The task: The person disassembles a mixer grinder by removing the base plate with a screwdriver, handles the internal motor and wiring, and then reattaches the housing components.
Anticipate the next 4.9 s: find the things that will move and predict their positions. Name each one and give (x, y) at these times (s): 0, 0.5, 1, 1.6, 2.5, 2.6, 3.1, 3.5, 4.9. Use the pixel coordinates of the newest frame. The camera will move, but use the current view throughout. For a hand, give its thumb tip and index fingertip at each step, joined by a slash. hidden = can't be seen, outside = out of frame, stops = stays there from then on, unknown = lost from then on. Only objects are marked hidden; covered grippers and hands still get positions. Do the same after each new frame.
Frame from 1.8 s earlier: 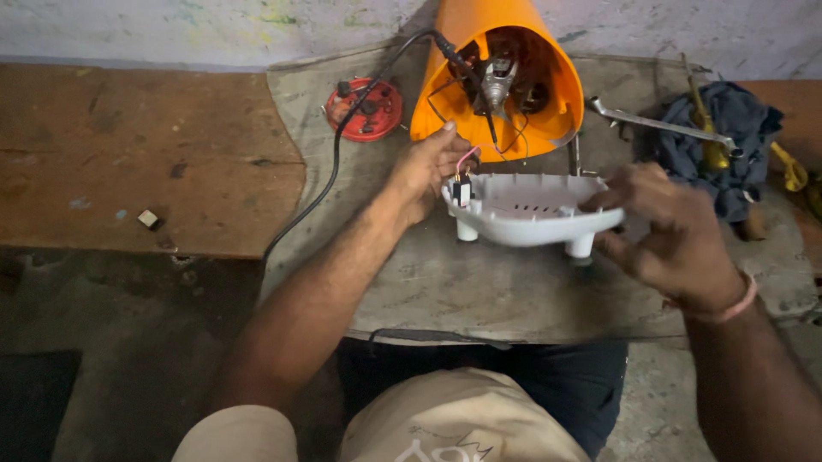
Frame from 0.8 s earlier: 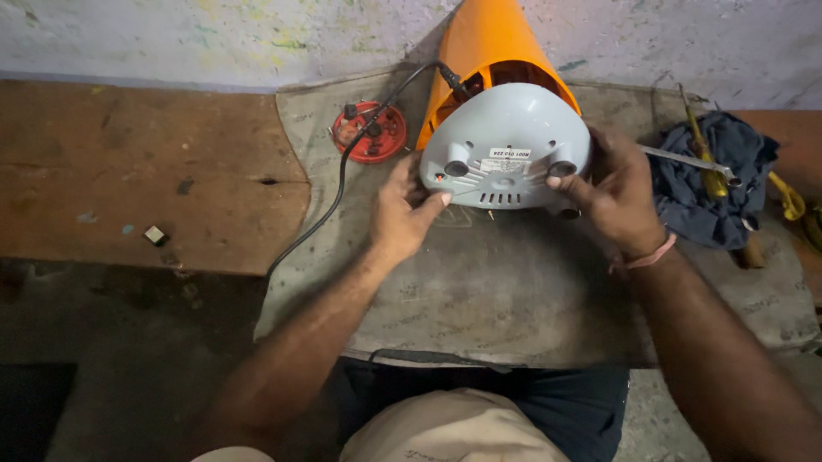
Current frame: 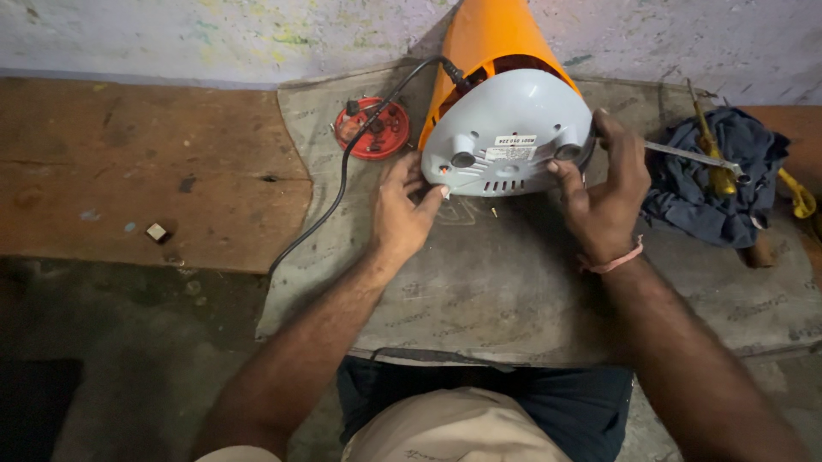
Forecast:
left hand: (442, 188)/(421, 152) (452, 189)/(423, 151) (444, 185)/(423, 155) (439, 178)/(417, 155) (445, 179)/(419, 145) (451, 178)/(424, 142) (467, 186)/(420, 137) (464, 185)/(419, 136) (473, 183)/(425, 125)
right hand: (552, 160)/(597, 122) (544, 156)/(597, 119) (535, 166)/(596, 131) (522, 174)/(586, 123) (530, 167)/(597, 116) (535, 166)/(602, 111) (544, 169)/(607, 112) (537, 174)/(609, 105) (547, 173)/(604, 114)

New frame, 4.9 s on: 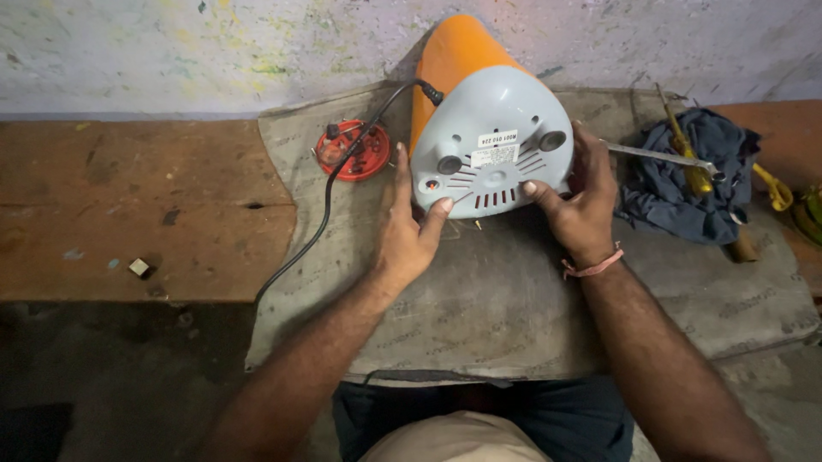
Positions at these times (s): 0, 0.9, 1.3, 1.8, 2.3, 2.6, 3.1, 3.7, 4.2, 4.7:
grey plastic base plate: (493, 145) (491, 143) (490, 138) (487, 140) (486, 145) (487, 148) (493, 148) (499, 90) (492, 46) (498, 52)
orange mixer grinder body: (459, 54) (448, 61) (441, 62) (440, 66) (444, 67) (444, 66) (453, 62) (468, 117) (484, 181) (482, 184)
left hand: (448, 200)/(396, 145) (443, 201)/(400, 149) (445, 205)/(399, 156) (442, 202)/(398, 154) (445, 205)/(398, 159) (445, 206)/(407, 163) (459, 204)/(404, 141) (442, 117)/(409, 81) (378, 28)/(377, 9) (455, 164)/(402, 30)
right hand: (521, 185)/(571, 124) (530, 179)/(566, 120) (530, 177)/(569, 118) (527, 182)/(566, 122) (516, 190)/(559, 125) (537, 170)/(558, 122) (535, 188)/(558, 119) (609, 98)/(592, 53) (625, 33)/outside (571, 126)/outside

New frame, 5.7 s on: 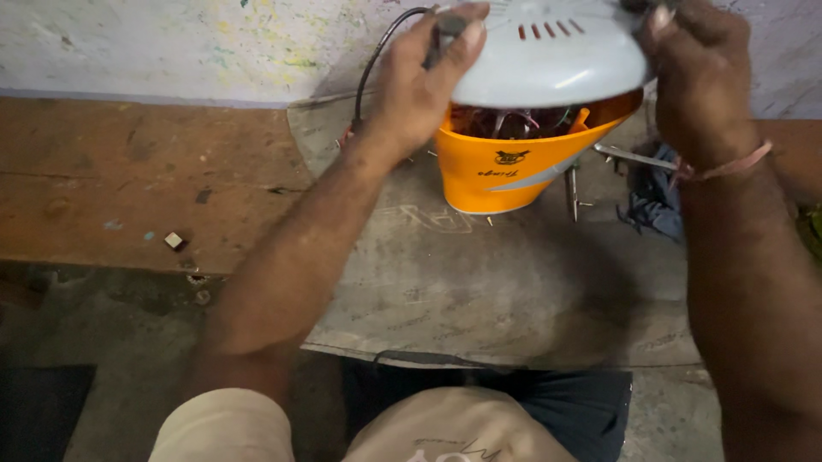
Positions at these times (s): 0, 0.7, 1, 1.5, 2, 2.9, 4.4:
grey plastic base plate: (546, 49) (536, 61) (539, 68) stops
left hand: (473, 37)/(480, 15) (473, 83)/(480, 43) (484, 98)/(489, 55) (474, 93)/(479, 54) (477, 100)/(478, 58) (476, 97)/(474, 59) (477, 14)/(481, 12)
right hand: (664, 34)/(634, 25) (634, 55)/(617, 45) (638, 64)/(625, 40) (635, 64)/(618, 45) (635, 63)/(620, 47) (643, 73)/(629, 50) (642, 63)/(625, 54)

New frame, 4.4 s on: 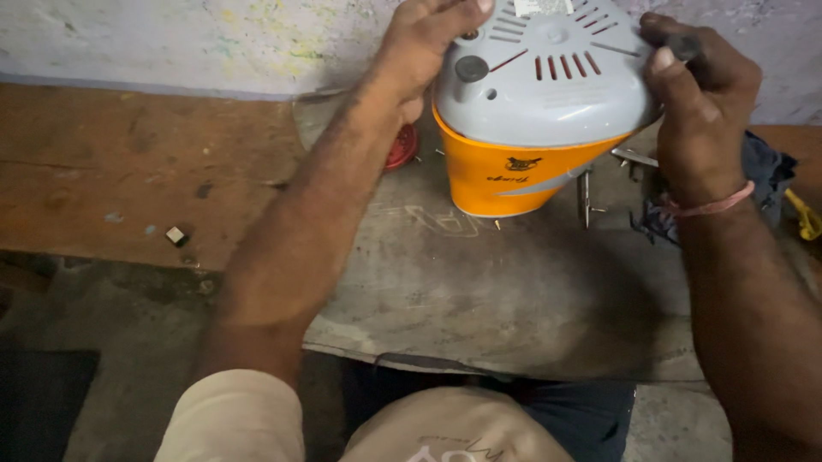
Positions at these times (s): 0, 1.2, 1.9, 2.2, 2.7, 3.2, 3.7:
left hand: (488, 8)/(492, 5) (489, 30)/(495, 1) (484, 30)/(488, 3) (484, 30)/(488, 4) (482, 26)/(489, 2) (481, 35)/(484, 38) (468, 39)/(488, 42)

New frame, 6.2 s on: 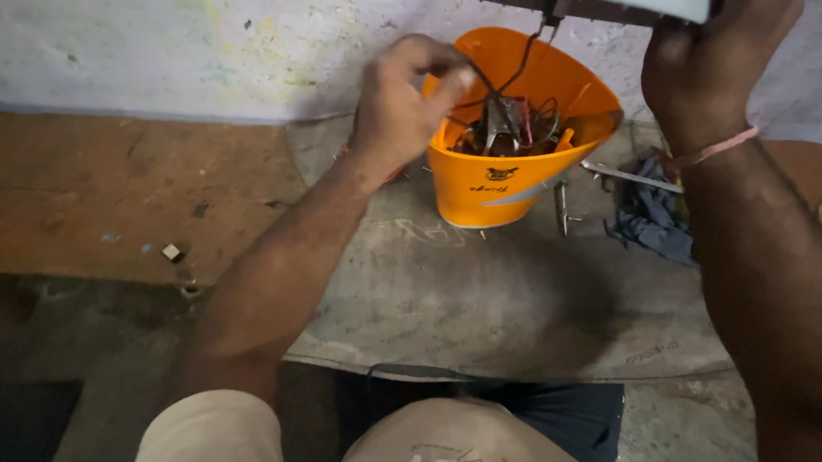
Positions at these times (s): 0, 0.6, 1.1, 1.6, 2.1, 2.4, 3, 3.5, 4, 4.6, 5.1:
grey plastic base plate: hidden (538, 40) (520, 20) (506, 13) (507, 43) (507, 57) (520, 82) (533, 85) (532, 85) (520, 83) (527, 93)
orange mixer grinder body: (507, 144) (507, 144) (507, 144) (507, 144) (507, 144) (507, 144) (507, 144) (507, 144) (507, 144) (504, 175) (505, 183)
black power cord: (478, 72) (417, 34) (446, 47) (433, 43) (419, 36) (411, 32) (365, 104) stops
left hand: (458, 70)/(456, 60) (442, 80)/(424, 64) (419, 29)/(427, 5) (402, 21)/outside (406, 62)/(413, 30) (408, 76)/(417, 47) (410, 108)/(429, 62) (481, 115)/(451, 54) (475, 108)/(456, 57) (473, 57)/(469, 73) (477, 77)/(473, 89)

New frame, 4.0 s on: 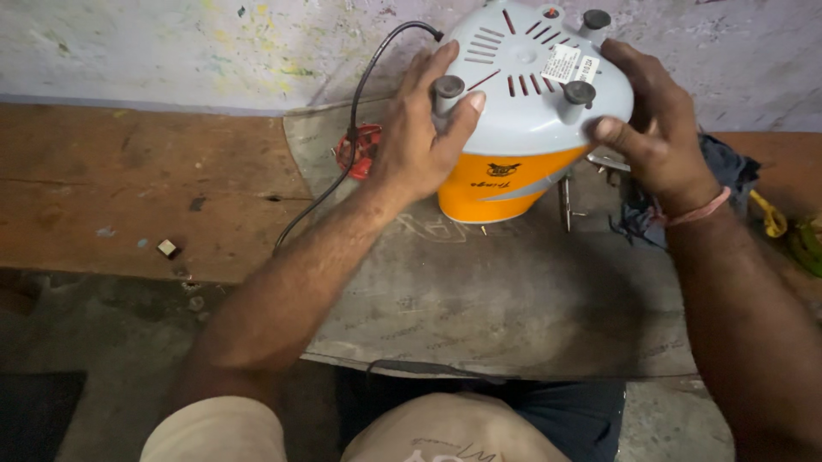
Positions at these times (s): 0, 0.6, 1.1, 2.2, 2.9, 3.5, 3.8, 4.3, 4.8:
grey plastic base plate: (533, 77) (521, 73) (527, 84) (517, 201) (497, 233) (437, 266) hidden hidden hidden
orange mixer grinder body: (498, 182) (498, 176) (499, 186) (507, 93) (492, 133) (506, 157) (480, 165) (477, 167) (476, 174)
left hand: (473, 101)/(453, 47) (471, 47)/(468, 63) (475, 69)/(472, 80) (465, 246)/(433, 153) (447, 208)/(457, 191) (404, 202)/(417, 163) (385, 234)/(391, 179) (373, 294)/(358, 257) (442, 269)/(414, 174)
right hand: (595, 130)/(608, 50) (615, 69)/(603, 54) (612, 81)/(572, 95) (565, 244)/(585, 124) (543, 210)/(557, 164) (535, 264)/(539, 225) (519, 253)/(539, 222) (582, 184)/(583, 159) (523, 224)/(510, 167)

